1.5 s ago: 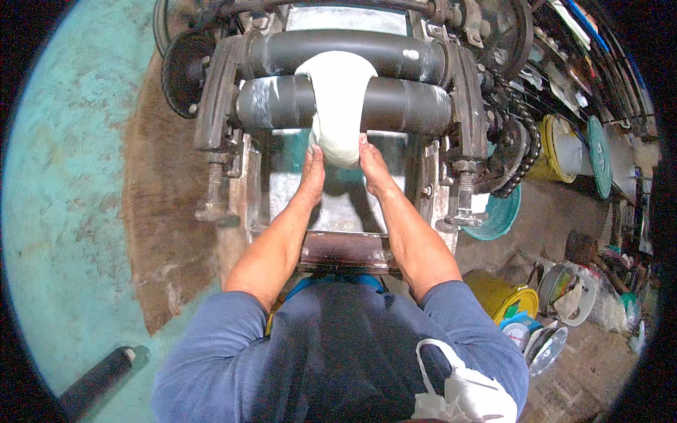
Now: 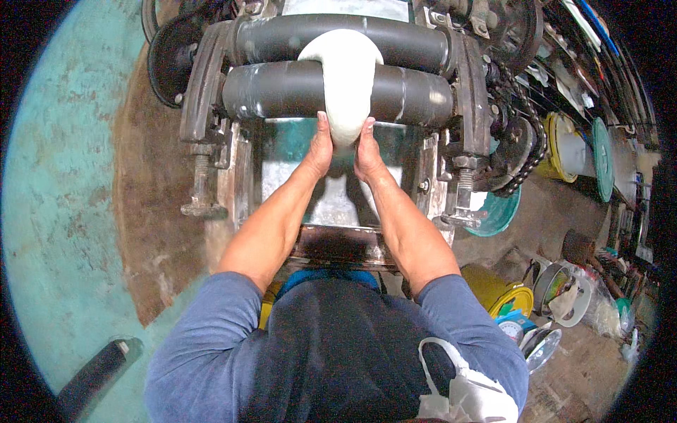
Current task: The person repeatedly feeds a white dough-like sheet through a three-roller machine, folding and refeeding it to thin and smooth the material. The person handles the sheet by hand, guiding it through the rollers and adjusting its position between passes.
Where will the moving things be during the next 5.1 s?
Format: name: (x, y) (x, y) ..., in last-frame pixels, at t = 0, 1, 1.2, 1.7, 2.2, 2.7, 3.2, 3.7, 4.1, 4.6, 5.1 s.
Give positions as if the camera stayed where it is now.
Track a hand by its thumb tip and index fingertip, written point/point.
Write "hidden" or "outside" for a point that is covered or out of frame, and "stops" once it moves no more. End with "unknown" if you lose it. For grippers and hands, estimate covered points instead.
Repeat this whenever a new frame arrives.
white dough sheet: (346, 82) (352, 92) (356, 93) (360, 98) (359, 90) (326, 117) (347, 88) (356, 111) (353, 113) (352, 107) (353, 95)
left hand: (318, 115)/(344, 114) (332, 121)/(338, 122) (340, 122)/(346, 122) (341, 147)/(335, 137) (353, 146)/(347, 139) (301, 126)/(289, 88) (295, 78)/(309, 70) (325, 134)/(330, 136) (317, 118)/(327, 116) (354, 124)/(353, 123) (351, 137)/(346, 126)
right hand: (373, 119)/(345, 118) (359, 121)/(352, 120) (361, 123)/(353, 122) (372, 142)/(354, 143) (334, 134)/(348, 136) (346, 151)/(361, 95) (356, 81)/(377, 44) (375, 134)/(369, 135) (389, 124)/(369, 127) (364, 116)/(360, 114) (350, 123)/(371, 115)

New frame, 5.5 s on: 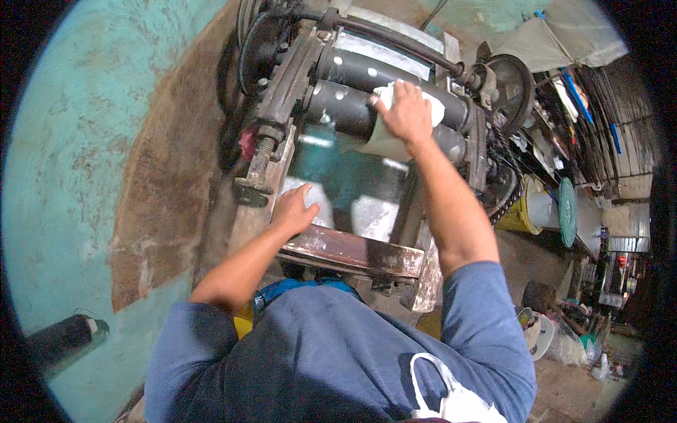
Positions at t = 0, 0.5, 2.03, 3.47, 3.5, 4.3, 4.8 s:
white dough sheet: (402, 118) (400, 135) (398, 123) (389, 126) (390, 126) (392, 128) (400, 129)
left hand: (320, 206)/(311, 186) (320, 213)/(309, 199) (342, 194)/(324, 175) (368, 162)/(347, 149) (373, 161)/(354, 148) (361, 138)/(365, 153) (372, 140)/(372, 143)
right hand: (373, 103)/(398, 84) (383, 63)/(399, 70) (394, 158)/(423, 135) (399, 166)/(396, 162) (398, 164)/(396, 159) (413, 151)/(387, 147) (435, 151)/(406, 141)

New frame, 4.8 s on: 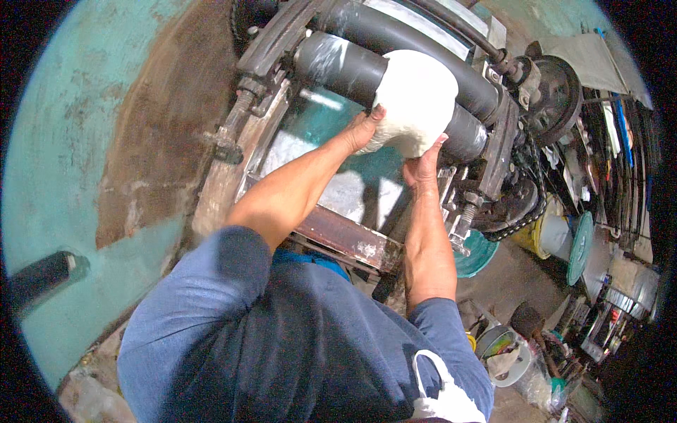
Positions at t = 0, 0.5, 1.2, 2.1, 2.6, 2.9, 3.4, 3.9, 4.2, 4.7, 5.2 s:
white dough sheet: (415, 104) (411, 106) (421, 94) (420, 98) (419, 99) (422, 98) (424, 103) (422, 108) (425, 104) (400, 113) (398, 96)
left hand: (377, 109)/(382, 113) (352, 122)/(339, 118) (403, 140)/(397, 124) (400, 141)/(395, 134) (392, 157)/(386, 137) (397, 158)/(391, 138) (392, 152)/(379, 127) (370, 164)/(368, 150) (370, 162)/(368, 153) (386, 134)/(382, 82) (340, 75)/(357, 72)
right hand: (449, 138)/(420, 119) (419, 153)/(439, 137) (408, 140)/(397, 130) (426, 131)/(405, 116) (421, 137)/(404, 125) (431, 136)/(406, 121) (409, 147)/(389, 139) (368, 143)/(379, 136) (370, 137)/(379, 136) (401, 146)/(419, 99) (432, 77)/(461, 56)

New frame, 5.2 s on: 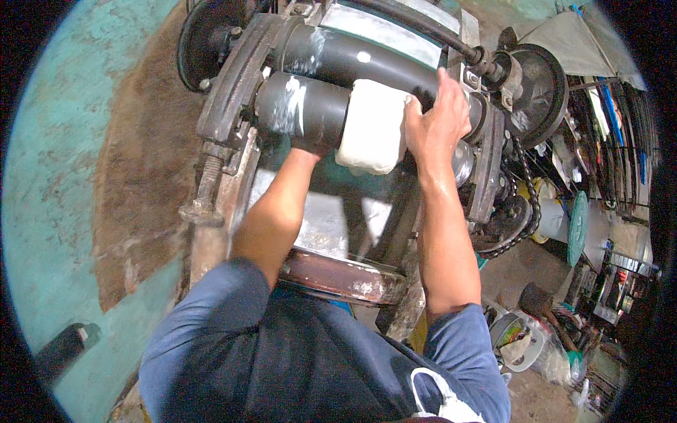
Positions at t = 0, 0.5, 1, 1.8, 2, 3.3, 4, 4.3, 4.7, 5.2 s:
white dough sheet: (373, 127) (376, 146) (390, 148) (382, 153) (380, 142) (379, 123) (376, 136) (361, 152) (366, 124) (358, 123)
left hand: (310, 108)/(326, 101) (337, 140)/(350, 139) (355, 148)/(362, 152) (370, 181)/(364, 149) (354, 179)/(339, 135) (343, 161)/(335, 143) (343, 126)/(367, 138) (321, 135)/(356, 151) (334, 132)/(334, 132) (346, 133)/(354, 130)
right hand: (409, 106)/(439, 78) (392, 159)/(380, 157) (413, 167)/(394, 157) (402, 169)/(374, 159) (387, 168)/(393, 162) (381, 181)/(420, 159) (376, 164)/(376, 160) (401, 168)/(368, 163) (382, 150)/(369, 144) (363, 132)/(351, 127)

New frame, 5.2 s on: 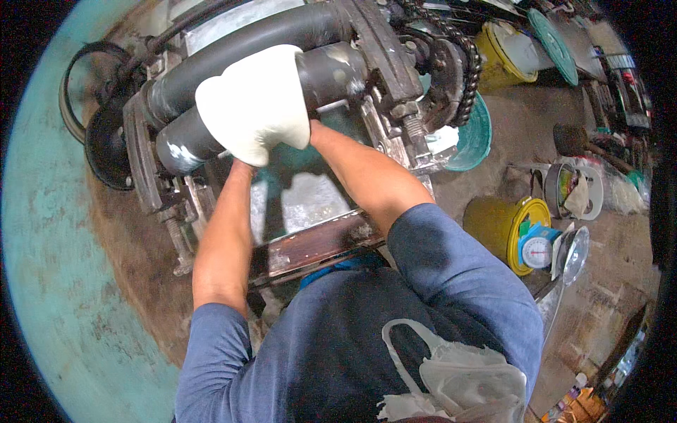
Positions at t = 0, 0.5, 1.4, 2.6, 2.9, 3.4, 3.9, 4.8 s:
white dough sheet: (257, 106) (251, 111) (272, 104) (263, 102) (267, 101) (275, 102) (271, 100) (273, 92)
left hand: (256, 120)/(263, 111) (254, 119)/(266, 112) (249, 150)/(255, 147) (251, 131)/(259, 115) (258, 128)/(264, 124) (265, 133)/(279, 127) (265, 129)/(278, 122) (302, 143)/(296, 140)
right hand: (262, 109)/(253, 113) (265, 117)/(258, 124) (309, 126)/(304, 129) (278, 116)/(283, 113) (280, 121)/(280, 125) (295, 127)/(295, 131) (295, 128)/(289, 133) (267, 139)/(288, 132)

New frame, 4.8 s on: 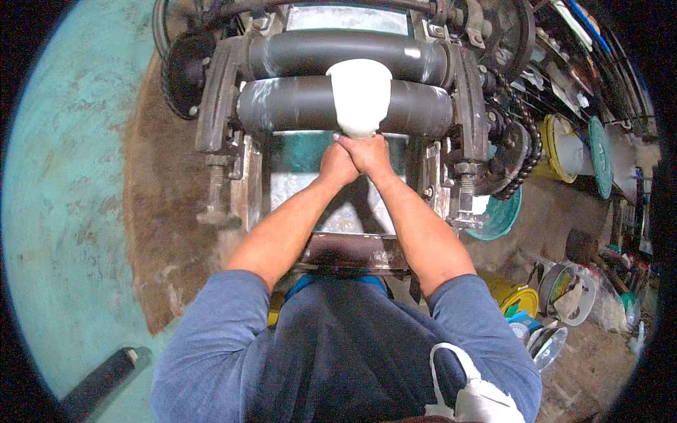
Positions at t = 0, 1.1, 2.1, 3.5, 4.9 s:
white dough sheet: (360, 99) (359, 111) (362, 127) (342, 93) (355, 97)
left hand: (364, 156)/(359, 151) (315, 93)/(328, 88) (340, 121)/(355, 121) (322, 172)/(300, 148) (336, 128)/(344, 134)
right hand: (339, 138)/(356, 141) (363, 104)/(385, 68) (402, 118)/(373, 123) (320, 113)/(344, 71) (358, 135)/(359, 126)

